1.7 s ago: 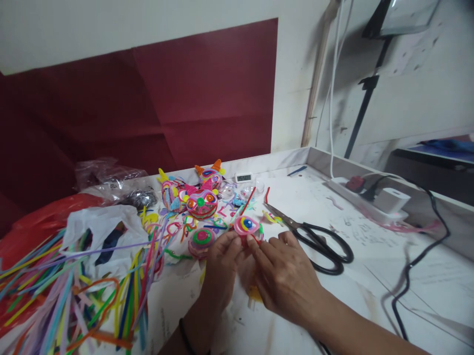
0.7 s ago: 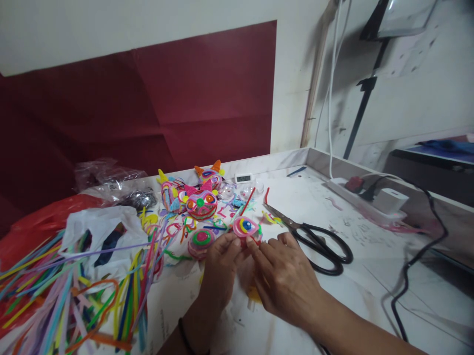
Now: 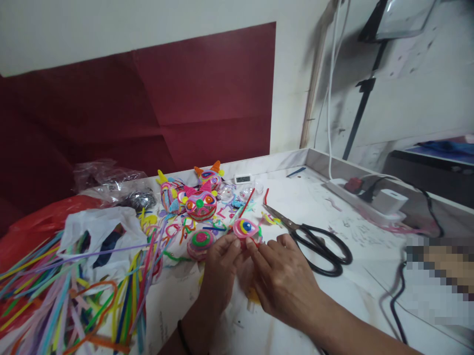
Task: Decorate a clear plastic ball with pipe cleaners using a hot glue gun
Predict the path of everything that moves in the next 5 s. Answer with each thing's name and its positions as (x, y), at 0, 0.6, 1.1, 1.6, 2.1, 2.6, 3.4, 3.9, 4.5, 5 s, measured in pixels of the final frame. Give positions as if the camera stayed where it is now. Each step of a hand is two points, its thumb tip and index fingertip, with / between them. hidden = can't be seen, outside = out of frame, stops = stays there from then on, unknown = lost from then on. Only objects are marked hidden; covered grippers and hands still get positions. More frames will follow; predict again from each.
decorated plastic ball with pipe cleaner face: (247, 231) (247, 231) (246, 230) (246, 231) (247, 232) (251, 235) (253, 236) (251, 237) (253, 242) (253, 242)
right hand: (254, 267)/(246, 246) (254, 267)/(246, 247) (255, 269)/(246, 246) (253, 267)/(244, 244) (259, 241)/(259, 240) (259, 239)/(262, 236) (263, 241)/(260, 233) (262, 241)/(259, 233) (260, 242)/(259, 233) (258, 241)/(258, 229)

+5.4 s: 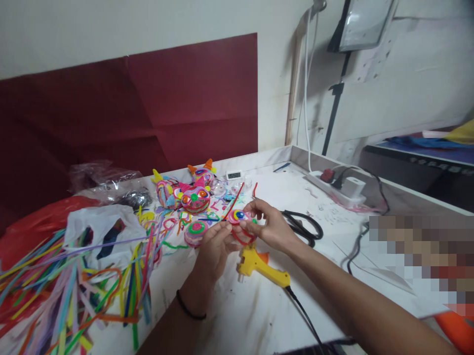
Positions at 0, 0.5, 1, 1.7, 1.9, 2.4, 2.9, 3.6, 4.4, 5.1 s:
left hand: (235, 225)/(232, 226) (230, 223)/(226, 224) (222, 222)/(221, 219) (237, 227)/(236, 228) (237, 227)/(235, 229) (235, 224)/(236, 227) (236, 225)/(237, 229) (241, 228)/(240, 229) (239, 227)/(237, 227) (238, 228)/(237, 227)
right hand: (244, 222)/(245, 214) (248, 210)/(251, 207) (250, 212)/(248, 200) (250, 222)/(243, 209) (249, 222)/(242, 207) (249, 223)/(242, 206) (246, 223)/(240, 206) (243, 228)/(236, 211) (251, 221)/(246, 204) (247, 233)/(247, 240)

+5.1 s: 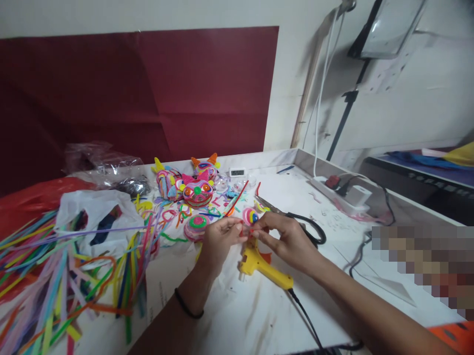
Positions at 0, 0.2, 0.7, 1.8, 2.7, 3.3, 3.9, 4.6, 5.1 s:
decorated plastic ball with pipe cleaner face: (251, 220) (251, 219) (251, 218) (241, 219) (236, 219) stops
yellow hot glue gun: (261, 265) (261, 265) (261, 265) (261, 265) (266, 255) (291, 219) (282, 224) stops
left hand: (246, 225)/(243, 224) (247, 226)/(245, 224) (247, 227)/(246, 224) (234, 219)/(232, 220) (230, 218)/(227, 219) (224, 216)/(222, 217) (225, 217)/(224, 217) (227, 218)/(227, 218) (230, 215)/(228, 219)
right hand: (255, 231)/(254, 238) (256, 227)/(256, 234) (254, 227)/(253, 232) (282, 256)/(272, 255) (286, 271)/(272, 256) (303, 237)/(288, 243) (290, 237)/(275, 242) (285, 239)/(274, 245) (286, 237)/(275, 241)

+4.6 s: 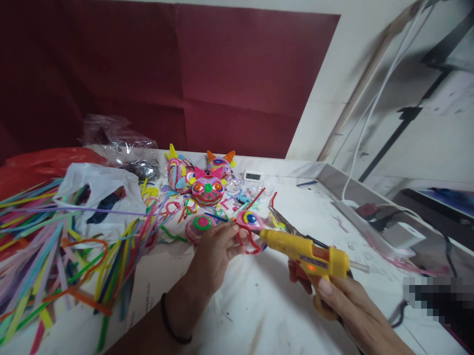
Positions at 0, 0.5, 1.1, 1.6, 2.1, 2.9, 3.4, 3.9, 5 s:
decorated plastic ball with pipe cleaner face: (250, 230) (251, 230) (252, 230) (253, 231) (255, 233) (253, 231) (255, 231) (258, 232) (236, 218)
yellow hot glue gun: (307, 254) (307, 255) (310, 257) (311, 256) (313, 256) (317, 260) (322, 265) (316, 268) (271, 319)
left hand: (238, 227)/(238, 227) (243, 226)/(239, 229) (242, 225)/(238, 227) (244, 227)/(240, 229) (247, 228)/(243, 231) (241, 227)/(237, 228) (244, 228)/(241, 229) (246, 228)/(243, 230) (229, 218)/(227, 219)
right hand: (311, 275)/(291, 275) (315, 275)/(294, 272) (316, 280)/(294, 277) (318, 280)/(295, 274) (318, 277)/(297, 278) (327, 284)/(299, 278) (329, 289)/(302, 273) (321, 303)/(298, 275) (288, 340)/(280, 314)

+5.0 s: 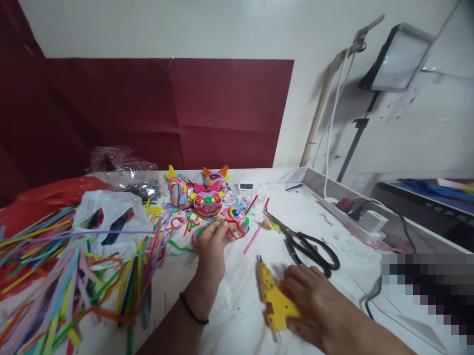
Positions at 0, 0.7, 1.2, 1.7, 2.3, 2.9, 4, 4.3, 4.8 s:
decorated plastic ball with pipe cleaner face: (236, 222) (245, 222) (247, 227) (248, 232) (248, 232) (252, 234) (242, 230) (242, 226) (246, 229)
yellow hot glue gun: (274, 299) (283, 315) stops
left hand: (230, 222)/(229, 224) (239, 225)/(238, 225) (241, 229)/(241, 227) (245, 233)/(246, 238) (244, 231)/(245, 233) (247, 235)/(247, 237) (239, 232)/(236, 234) (238, 231)/(235, 230) (242, 233)/(240, 236)
right hand: (292, 319)/(283, 299) (251, 226)/(254, 227) (251, 229)/(257, 226) (253, 233)/(256, 232) (254, 240)/(256, 238) (257, 240)/(256, 239) (246, 242)/(241, 239) (243, 244)/(239, 236) (249, 245)/(243, 244)

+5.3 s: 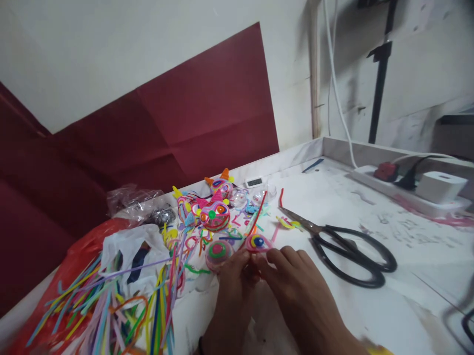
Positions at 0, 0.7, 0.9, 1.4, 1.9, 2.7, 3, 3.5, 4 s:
decorated plastic ball with pipe cleaner face: (258, 245) (253, 240) (250, 239) (253, 238) (261, 237) (258, 242) stops
left hand: (251, 252)/(251, 257) (247, 246)/(247, 244) unknown
right hand: (263, 268)/(259, 267) (260, 258)/(256, 257) (260, 252)/(254, 255) (262, 247)/(257, 251) (270, 245)/(263, 248) (272, 250)/(261, 254) (273, 250)/(262, 252) (273, 252)/(262, 253) (271, 255)/(265, 257)

